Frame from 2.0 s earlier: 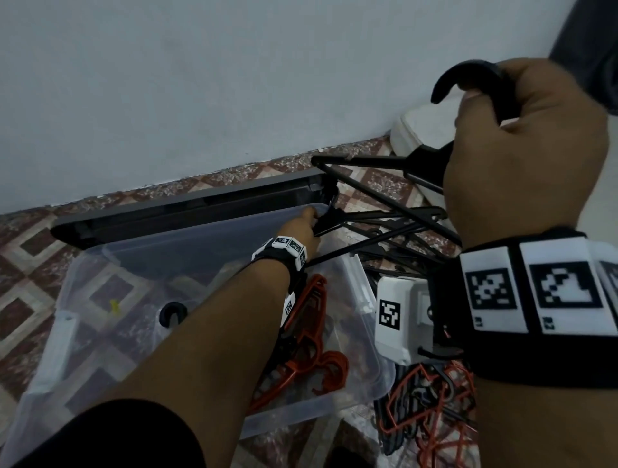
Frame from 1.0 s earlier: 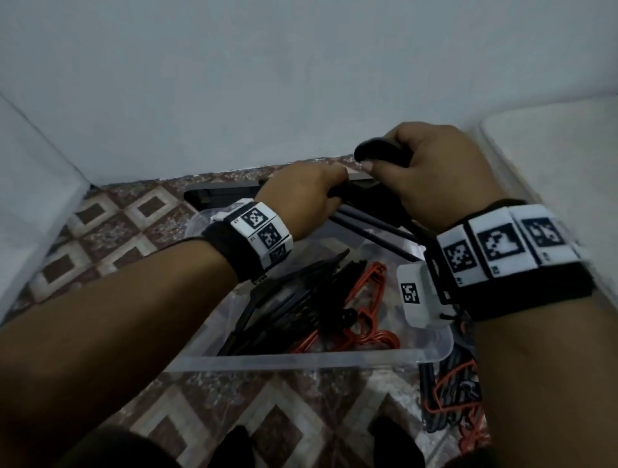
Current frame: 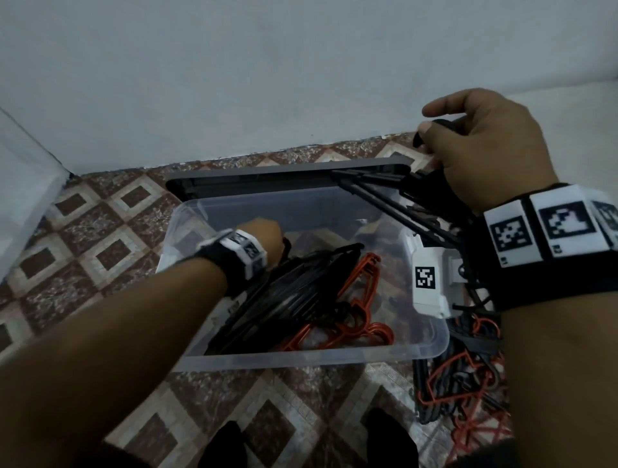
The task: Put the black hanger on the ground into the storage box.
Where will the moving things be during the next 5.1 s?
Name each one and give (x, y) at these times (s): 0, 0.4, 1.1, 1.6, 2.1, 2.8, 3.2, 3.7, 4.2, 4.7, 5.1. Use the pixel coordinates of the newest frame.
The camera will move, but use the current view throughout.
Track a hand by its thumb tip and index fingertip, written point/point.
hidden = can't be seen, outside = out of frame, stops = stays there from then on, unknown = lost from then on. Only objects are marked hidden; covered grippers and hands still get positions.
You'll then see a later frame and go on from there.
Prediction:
bunch of black hangers: (430, 198) (385, 203) (391, 205) (409, 205) (397, 207) (378, 215) (388, 214) (401, 208) (371, 221) (382, 218) (387, 213)
black hanger: (285, 285) (293, 248) hidden hidden hidden hidden hidden hidden hidden hidden hidden
black hanger: hidden hidden hidden (323, 290) (310, 258) (358, 240) (362, 230) hidden hidden hidden hidden
black hanger: hidden hidden hidden hidden hidden hidden hidden (298, 288) (342, 224) hidden hidden
left hand: (277, 247)/(271, 248) (308, 198)/(308, 191) (329, 314)/(306, 305) (313, 296)/(304, 296) (313, 216)/(312, 216) (333, 247)/(314, 256) (327, 333)/(311, 325) (309, 254)/(304, 256) (361, 177)/(364, 167) (328, 294)/(309, 297) (341, 333)/(321, 322)
right hand: (428, 118)/(424, 109) (361, 135)/(360, 136) (383, 150)/(381, 135) (412, 144)/(413, 132) (387, 158)/(388, 139) (374, 171)/(370, 147) (382, 163)/(378, 149) (403, 156)/(402, 140) (356, 165)/(353, 161) (383, 174)/(375, 148) (391, 171)/(385, 146)

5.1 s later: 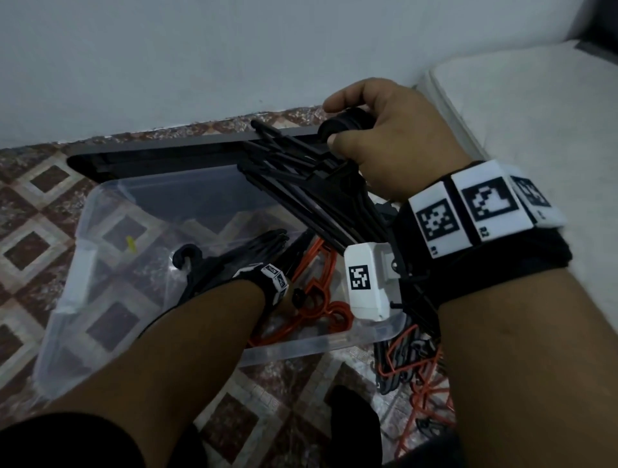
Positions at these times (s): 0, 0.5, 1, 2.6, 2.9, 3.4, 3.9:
bunch of black hangers: (333, 188) (347, 189) (318, 208) (339, 190) (336, 187) (290, 244) (252, 251)
black hanger: hidden (242, 274) (261, 222) hidden hidden hidden hidden
black hanger: hidden hidden hidden hidden (261, 266) (243, 280) hidden
left hand: (298, 319)/(277, 308) (252, 230)/(244, 235) (258, 174)/(266, 163) (270, 293)/(273, 294) (265, 257)/(262, 253) (245, 215)/(240, 196) (239, 202)/(216, 174)
right hand: (334, 136)/(326, 105) (337, 135)/(338, 103) (301, 160)/(291, 125) (355, 143)/(338, 106) (353, 144)/(337, 107) (271, 201)/(256, 166) (245, 207)/(218, 165)

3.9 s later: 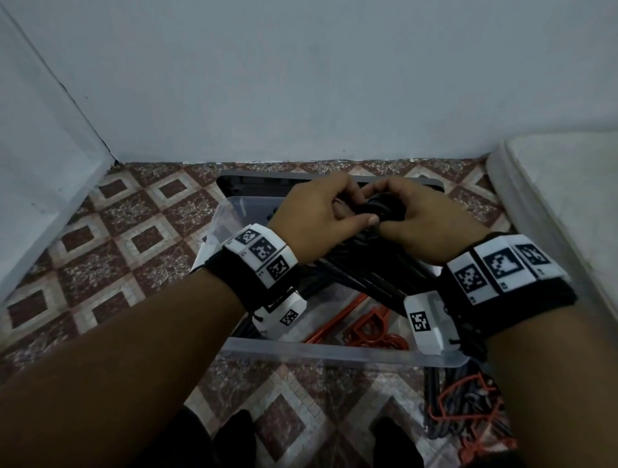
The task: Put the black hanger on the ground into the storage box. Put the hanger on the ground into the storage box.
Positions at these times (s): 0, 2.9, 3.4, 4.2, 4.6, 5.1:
bunch of black hangers: (372, 256) (284, 276) (282, 276) (288, 286) stops
right hand: (371, 225)/(359, 195) (309, 254)/(298, 266) (312, 249)/(301, 264) outside outside outside

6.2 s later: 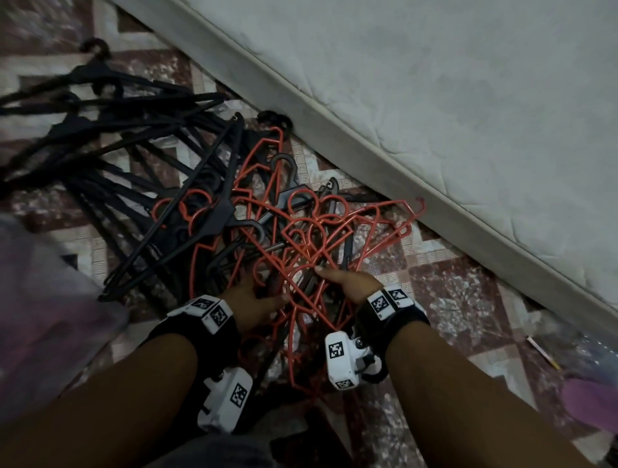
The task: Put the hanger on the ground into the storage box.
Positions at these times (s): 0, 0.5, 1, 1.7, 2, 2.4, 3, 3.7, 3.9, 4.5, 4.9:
tangle of red and black hangers: (309, 251) (304, 242) (295, 250) hidden hidden hidden hidden hidden hidden hidden hidden
left hand: (291, 296)/(268, 273) (281, 285)/(269, 281) (266, 298)/(256, 294) (273, 104)/(275, 98) unknown
right hand: (310, 269)/(319, 288) (323, 268)/(336, 283) (312, 286)/(321, 293) (488, 75)/(492, 31) unknown

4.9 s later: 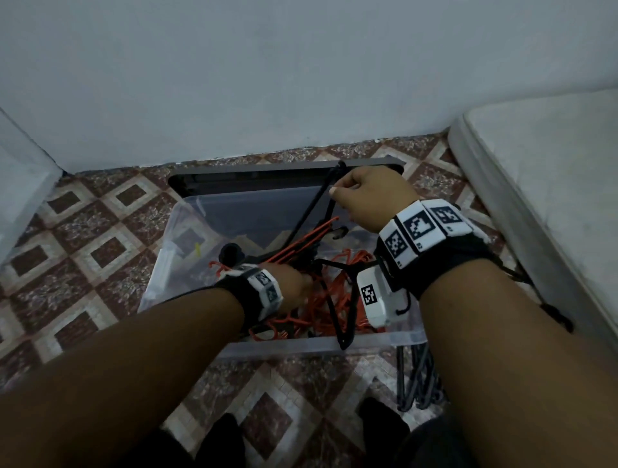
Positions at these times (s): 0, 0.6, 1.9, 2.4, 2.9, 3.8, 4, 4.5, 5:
tangle of red and black hangers: (319, 280) (292, 289) hidden hidden hidden hidden hidden hidden hidden
red hanger: (304, 309) (261, 157) (352, 218) (364, 214) (342, 259) (354, 227) (355, 212) (359, 191) (367, 208)
red hanger: hidden (258, 317) (250, 327) (212, 218) (284, 273) hidden hidden hidden hidden
red hanger: (297, 246) (297, 246) (297, 246) (297, 246) (297, 246) (297, 246) (287, 248) (226, 206) (241, 139)
left hand: (305, 294)/(305, 288) (185, 102)/(202, 123) (266, 320)/(259, 317) (228, 130)/(221, 143) (297, 187)/(304, 191) (271, 268)/(273, 259) (260, 254)/(261, 251) (197, 199)/(194, 206) (215, 162)/(220, 170)
right hand: (331, 183)/(334, 196) (291, 228)/(291, 215) (356, 170)/(345, 165) (368, 158)/(348, 161) (324, 179)/(312, 182) (355, 169)/(342, 163) (360, 160)/(346, 157) (417, 132)/(391, 122) (387, 154)/(361, 154)

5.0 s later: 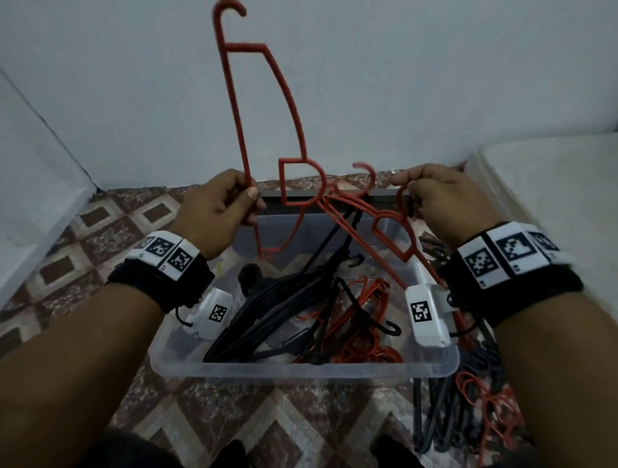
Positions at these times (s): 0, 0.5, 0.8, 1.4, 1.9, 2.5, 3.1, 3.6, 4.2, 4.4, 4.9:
red hanger: (394, 236) (392, 246) (394, 247) (377, 259) (390, 249) (396, 244) (400, 242) (400, 245) (403, 238) (408, 236) (412, 235)
red hanger: (285, 169) (339, 242) (329, 264) hidden hidden hidden hidden hidden hidden hidden hidden
red hanger: (338, 314) (338, 314) (338, 314) (338, 314) (338, 314) (338, 314) (338, 314) (338, 314) (354, 309) (320, 302) (287, 217)
small black hanger: (350, 317) (350, 317) (350, 317) (350, 317) (356, 316) (303, 291) (307, 276) (307, 276) (307, 276) hidden hidden
left hand: (255, 188)/(258, 195) (302, 247)/(310, 240) (320, 260)/(320, 258) (318, 278)/(328, 250) (348, 348)/(323, 338) (276, 311)/(272, 314) (309, 341)/(305, 338) (332, 330)/(313, 328) (342, 348)/(334, 343) (324, 275)/(330, 278) (206, 178)/(221, 178)
right hand: (415, 187)/(390, 186) (407, 188)/(390, 182) (384, 193)/(380, 188) (372, 204)/(372, 199) (393, 197)/(390, 200) (405, 191)/(400, 190) (411, 193)/(403, 191) (404, 191)/(396, 189) (415, 190)/(405, 188) (421, 185)/(410, 182) (434, 176)/(422, 184)

